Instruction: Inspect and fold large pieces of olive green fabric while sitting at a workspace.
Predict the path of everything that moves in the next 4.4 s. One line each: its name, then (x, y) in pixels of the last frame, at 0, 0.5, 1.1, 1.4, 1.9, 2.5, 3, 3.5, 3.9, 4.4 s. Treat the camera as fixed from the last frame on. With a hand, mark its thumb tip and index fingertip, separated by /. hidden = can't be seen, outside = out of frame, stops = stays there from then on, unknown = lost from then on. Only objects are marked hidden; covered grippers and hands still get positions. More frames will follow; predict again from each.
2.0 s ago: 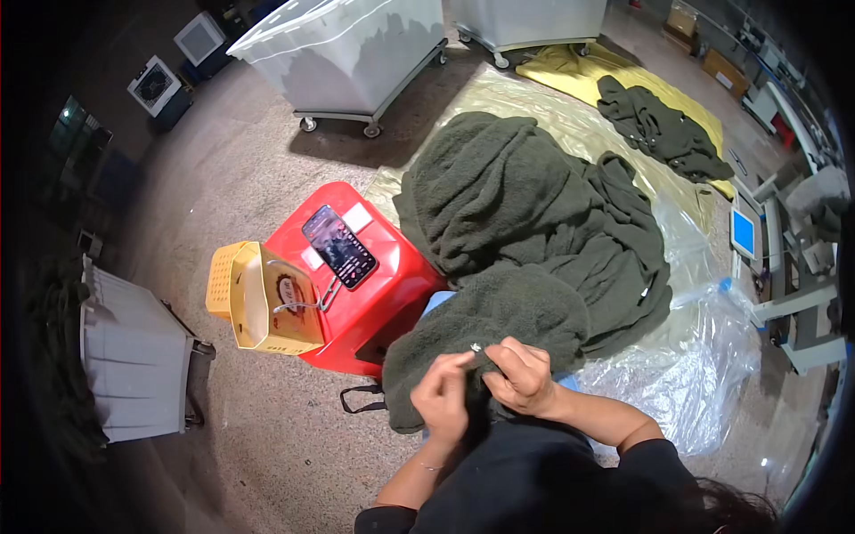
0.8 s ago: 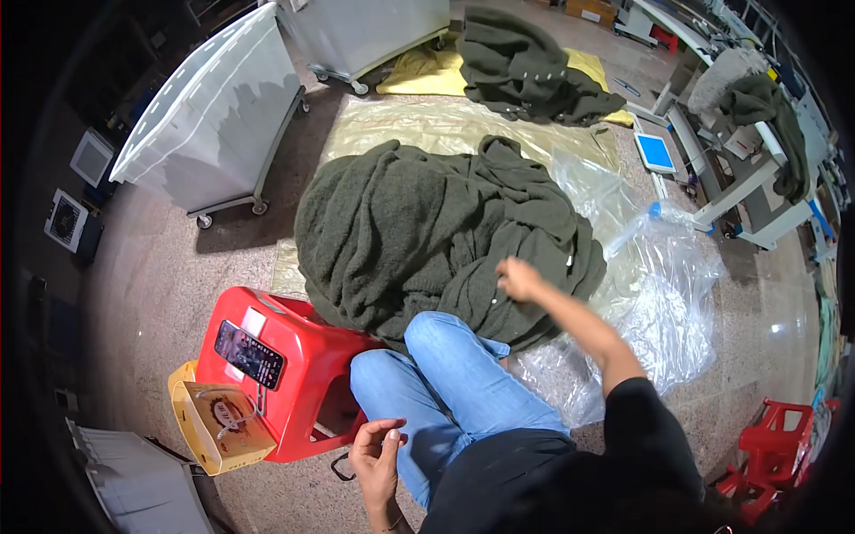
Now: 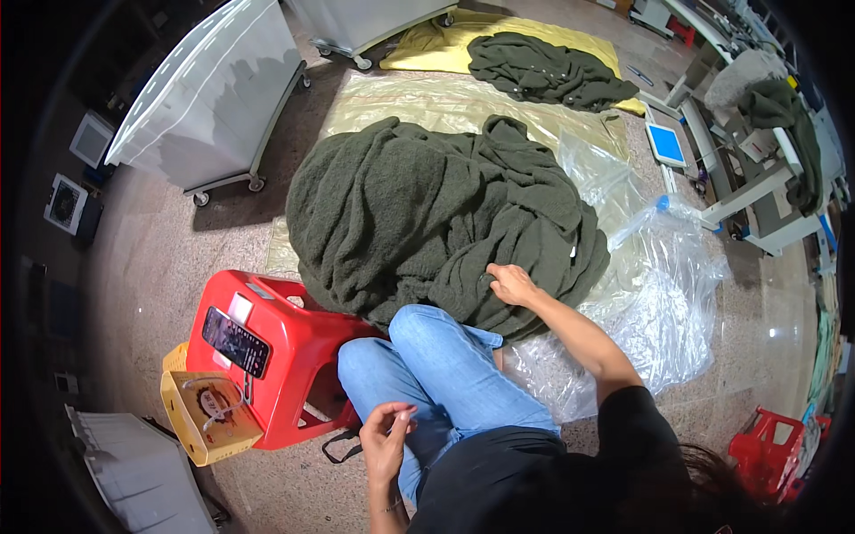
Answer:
olive green knit garment: (501, 280) (512, 305) (479, 325) (498, 291) (588, 210) (434, 419) (415, 413) (420, 406) (443, 387) (408, 447)
left hand: (403, 411)/(404, 407) (471, 320)/(467, 299) (481, 334)/(462, 303) (563, 306)/(531, 272) (496, 275)/(491, 240) (328, 414)/(303, 385) (414, 383)/(407, 367) (424, 394)/(409, 377) (370, 445)/(354, 437) (303, 523)/(289, 497)
right hand: (494, 282)/(491, 274) (559, 306)/(545, 286) (496, 341)/(430, 315) (595, 290)/(534, 237) unknown

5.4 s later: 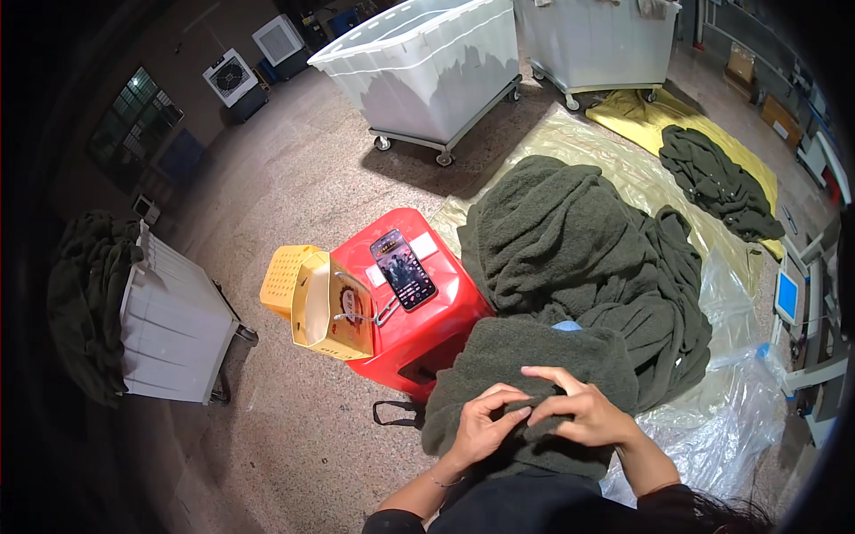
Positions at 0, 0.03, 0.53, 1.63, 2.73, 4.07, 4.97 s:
left hand: (526, 407)/(529, 395) (525, 409)/(529, 395) (506, 384)/(508, 373) (509, 404)/(511, 396) (522, 390)/(525, 375) (517, 395)/(518, 384) (505, 382)/(506, 373)
right hand: (554, 433)/(537, 429) (551, 433)/(535, 426) (530, 426)/(516, 412) (530, 419)/(520, 409) (539, 395)/(541, 378) (529, 404)/(542, 400) (526, 376)/(528, 378)

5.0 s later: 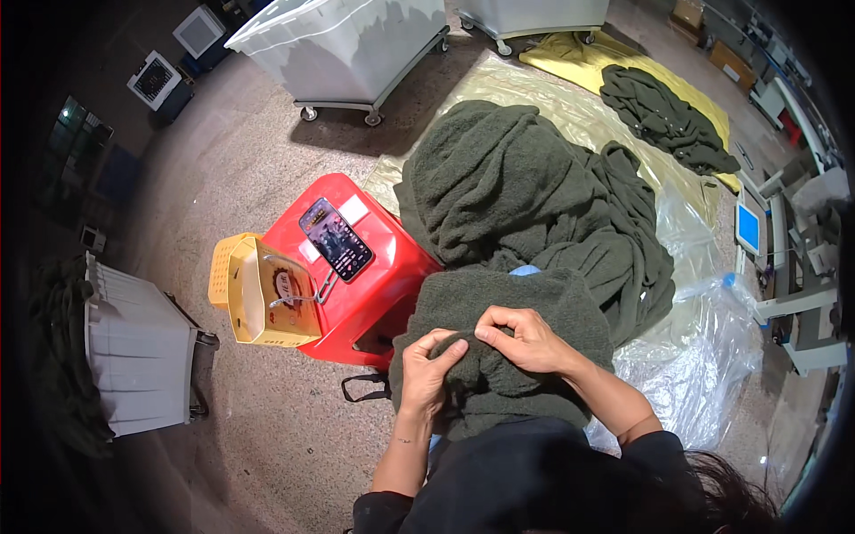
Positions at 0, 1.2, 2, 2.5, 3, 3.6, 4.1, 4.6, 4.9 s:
left hand: (461, 343)/(460, 334) (460, 343)/(459, 336) (472, 348)/(473, 341) (455, 337)/(459, 335) (465, 338)/(461, 331) (464, 350)/(461, 335) (460, 337)/(463, 325) (420, 347)/(427, 344) (443, 337)/(448, 334)
right hand: (481, 334)/(485, 335) (490, 337)/(494, 330) (479, 326)/(483, 333) (475, 330)/(480, 333) (476, 333)/(477, 329) (476, 345)/(480, 341) (475, 352)/(478, 346) (549, 329)/(537, 316) (547, 343)/(531, 331)

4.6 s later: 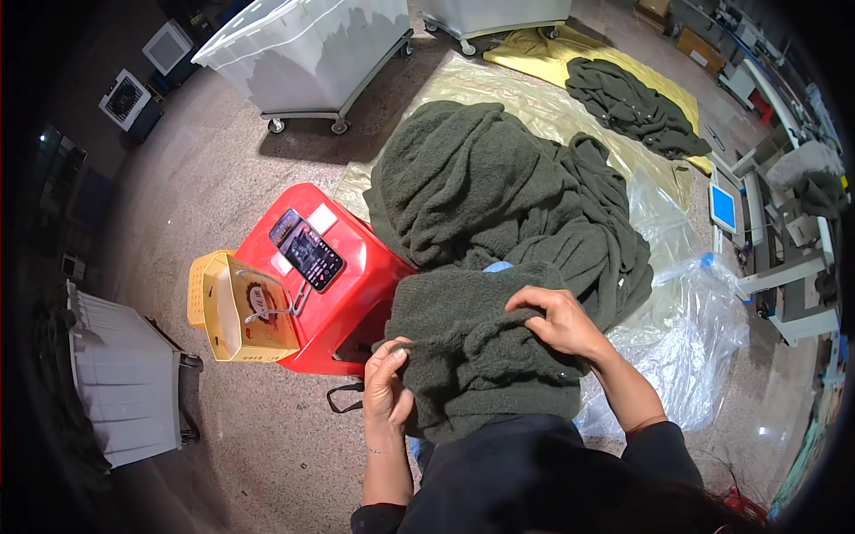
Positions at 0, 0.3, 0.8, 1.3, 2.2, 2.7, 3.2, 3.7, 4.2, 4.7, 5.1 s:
left hand: (399, 351)/(405, 348) (420, 340)/(425, 336) (446, 354)/(435, 342) (442, 362)/(441, 359) (410, 381)/(406, 366) (410, 373)/(387, 330) (470, 364)/(462, 358) (460, 351)/(454, 342) (438, 344)/(439, 333) (390, 348)/(394, 344) (435, 339)/(437, 329)
right hand: (527, 324)/(514, 311) (526, 337)/(508, 326) (468, 357)/(456, 350) (467, 368)/(470, 358) (465, 325)/(471, 327) (472, 353)/(471, 357) (468, 350)/(473, 342) (467, 349)/(470, 337) (475, 366)/(473, 337) (569, 313)/(550, 293) (482, 356)/(464, 347)

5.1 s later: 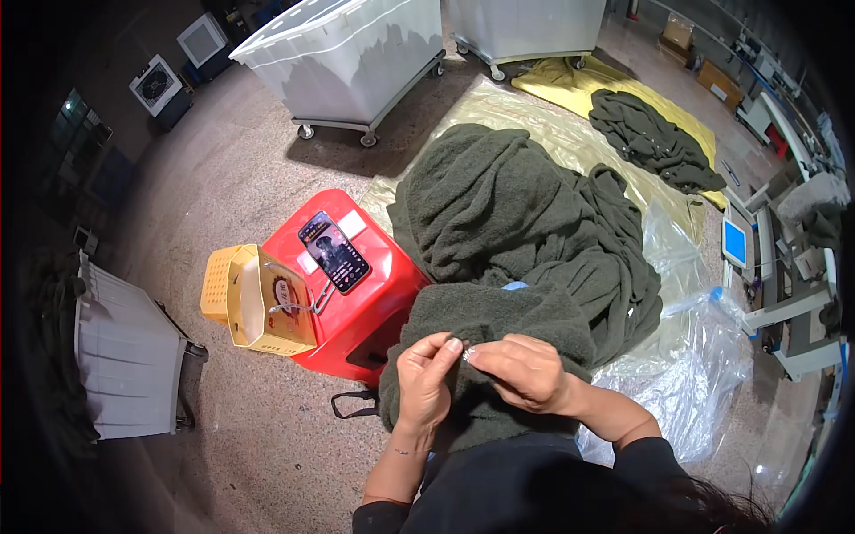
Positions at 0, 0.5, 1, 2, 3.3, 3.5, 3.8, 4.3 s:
left hand: (450, 347)/(452, 337) (449, 349)/(443, 340) (460, 352)/(460, 344) (468, 360)/(463, 352) (424, 345)/(437, 340) (445, 349)/(450, 341) (457, 359)/(450, 349) (454, 367)/(456, 358)
right hand: (494, 364)/(478, 353) (485, 356)/(463, 344) (481, 357)/(486, 348) (469, 337)/(475, 333) (541, 346)/(525, 330) (483, 368)/(475, 355) (480, 360)/(468, 350) (472, 370)/(476, 353)

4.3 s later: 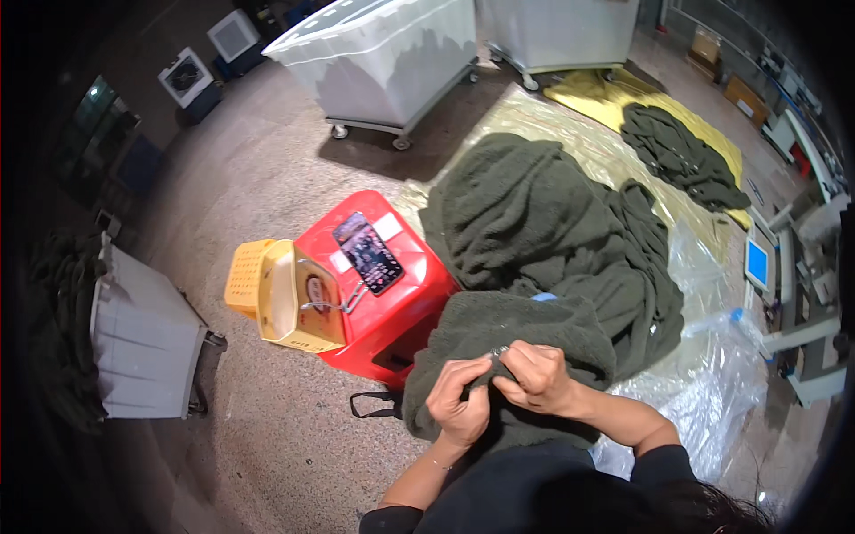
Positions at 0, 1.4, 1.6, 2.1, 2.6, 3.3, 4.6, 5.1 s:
olive green knit garment: (510, 358) (699, 142) (699, 142) (699, 142) hidden hidden hidden hidden
olive green knit garment: hidden hidden hidden (600, 300) (600, 300) (489, 341) (534, 343) (556, 353)
left hand: (485, 374)/(488, 365) (457, 373)/(459, 372) (457, 376)/(458, 375) (464, 376)/(465, 374) (484, 363)/(482, 358) (349, 402)/(333, 386) (453, 349)/(447, 335) (351, 379)/(351, 371)
right hand: (502, 377)/(508, 361) (605, 315)/(618, 293) (578, 376)/(578, 369) (637, 320)/(639, 312) (624, 303)/(619, 303) (583, 354)/(574, 349) (626, 324)/(625, 312) (767, 351)/(774, 342)

